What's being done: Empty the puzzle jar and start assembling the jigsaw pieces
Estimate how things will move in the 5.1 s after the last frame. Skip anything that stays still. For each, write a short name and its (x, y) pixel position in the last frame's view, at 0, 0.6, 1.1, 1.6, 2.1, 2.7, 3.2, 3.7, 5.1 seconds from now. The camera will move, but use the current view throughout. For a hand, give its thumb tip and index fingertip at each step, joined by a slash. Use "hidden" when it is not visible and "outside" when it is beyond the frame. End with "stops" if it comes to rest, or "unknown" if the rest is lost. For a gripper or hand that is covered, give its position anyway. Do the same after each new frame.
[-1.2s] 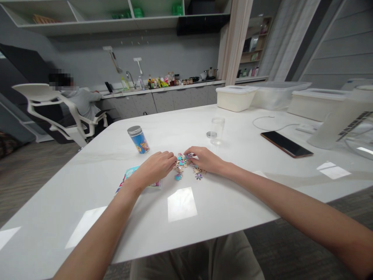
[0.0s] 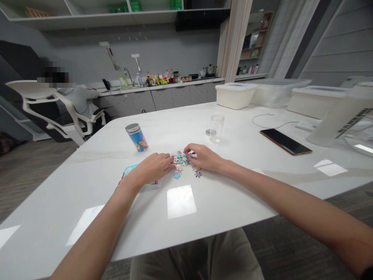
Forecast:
left hand: (173, 165)/(170, 166) (164, 165)/(163, 168) (163, 164)/(164, 166) (164, 164)/(167, 166) (163, 163)/(167, 168) (165, 166)/(167, 168) (167, 167)/(167, 170) (172, 166)/(173, 170) (171, 163)/(177, 165)
right hand: (190, 157)/(184, 156) (195, 141)/(188, 140) (200, 149)/(192, 150) (187, 170)/(183, 169) (189, 163)/(186, 166) (189, 162)/(187, 163) (194, 157)/(188, 161) (188, 162)/(186, 165) (184, 171)/(177, 171)

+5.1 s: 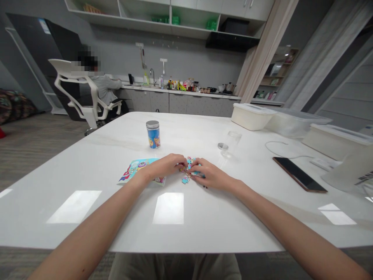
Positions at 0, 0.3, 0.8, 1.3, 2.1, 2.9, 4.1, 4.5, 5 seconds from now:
light blue jigsaw piece: (185, 180) (185, 180) (185, 180) (185, 180) (184, 180) (177, 182) stops
left hand: (181, 167)/(186, 170) (184, 169)/(186, 173) (183, 177)/(181, 176) (177, 173)/(175, 174) (178, 182)/(181, 181) (179, 173)/(179, 174) (182, 174)/(180, 176) (180, 173)/(179, 175) (178, 172)/(180, 174)
right hand: (193, 178)/(186, 176) (193, 179)/(188, 176) (196, 175)/(190, 175) (197, 173)/(191, 172) (200, 174)/(195, 177) (195, 178)/(192, 176) (195, 178)/(192, 177) (196, 178)/(192, 179) (201, 173)/(191, 172)

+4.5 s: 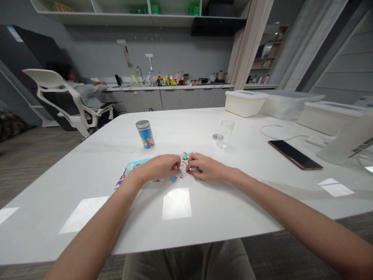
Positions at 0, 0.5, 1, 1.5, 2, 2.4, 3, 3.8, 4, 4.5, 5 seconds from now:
right hand: (193, 172)/(188, 173) (197, 167)/(187, 167) (193, 166)/(190, 165) (196, 165)/(188, 165) (190, 165)/(189, 167) (194, 162)/(189, 163) (202, 170)/(199, 170) (202, 161)/(197, 166) (204, 161)/(197, 165) (203, 163)/(199, 167) (197, 167)/(189, 167)

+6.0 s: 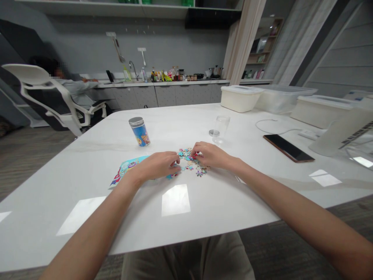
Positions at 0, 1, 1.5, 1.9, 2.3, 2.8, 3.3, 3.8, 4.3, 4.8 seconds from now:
pile of colorful jigsaw pieces: (187, 160) (177, 162) (178, 161) (181, 159) (180, 158) (181, 159) (184, 159) (185, 161) (190, 160) (185, 159)
left hand: (178, 168)/(176, 167) (155, 147)/(156, 152) (185, 185)/(181, 171) (185, 184)/(184, 170) (182, 182)/(180, 166) (178, 183)/(177, 170) (179, 197)/(181, 176) (182, 188)/(180, 172) (182, 179)/(185, 166) (181, 180)/(187, 168)
right hand: (197, 156)/(192, 159) (186, 161)/(185, 163) (187, 160)/(186, 163) (196, 160)/(189, 155) (193, 163)/(188, 160) (194, 164)/(187, 164) (196, 175)/(183, 169) (193, 175)/(182, 175) (207, 161)/(204, 152) (201, 160)/(197, 154)

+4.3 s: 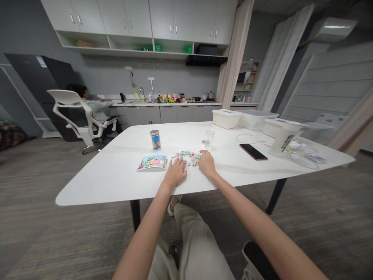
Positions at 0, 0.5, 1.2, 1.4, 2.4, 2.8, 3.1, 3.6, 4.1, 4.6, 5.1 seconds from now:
left hand: (183, 170)/(185, 163) (183, 170)/(187, 163) (186, 169)/(189, 169) (186, 169)/(189, 168) (184, 168)/(187, 169) (185, 168)/(187, 171) (186, 169)/(188, 172) (180, 156)/(186, 157) (183, 161)/(187, 163) (181, 163)/(186, 162) (182, 162)/(183, 159)
right hand: (200, 159)/(198, 154) (196, 159)/(193, 156) (195, 161)/(190, 159) (195, 161)/(190, 159) (192, 160)/(191, 159) stops

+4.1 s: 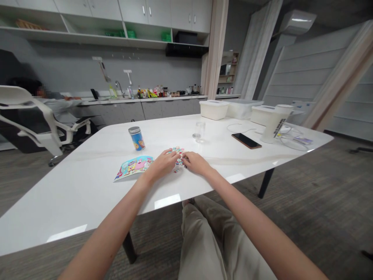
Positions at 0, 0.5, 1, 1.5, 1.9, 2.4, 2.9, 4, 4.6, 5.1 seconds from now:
left hand: (173, 161)/(179, 162) (172, 163)/(177, 161) (173, 161)/(173, 158) (172, 163)/(172, 161) (173, 163)/(174, 159) (174, 163)/(174, 161) (173, 163)/(172, 160) (171, 160)/(172, 159) (169, 156)/(170, 158) (172, 160)/(173, 161)

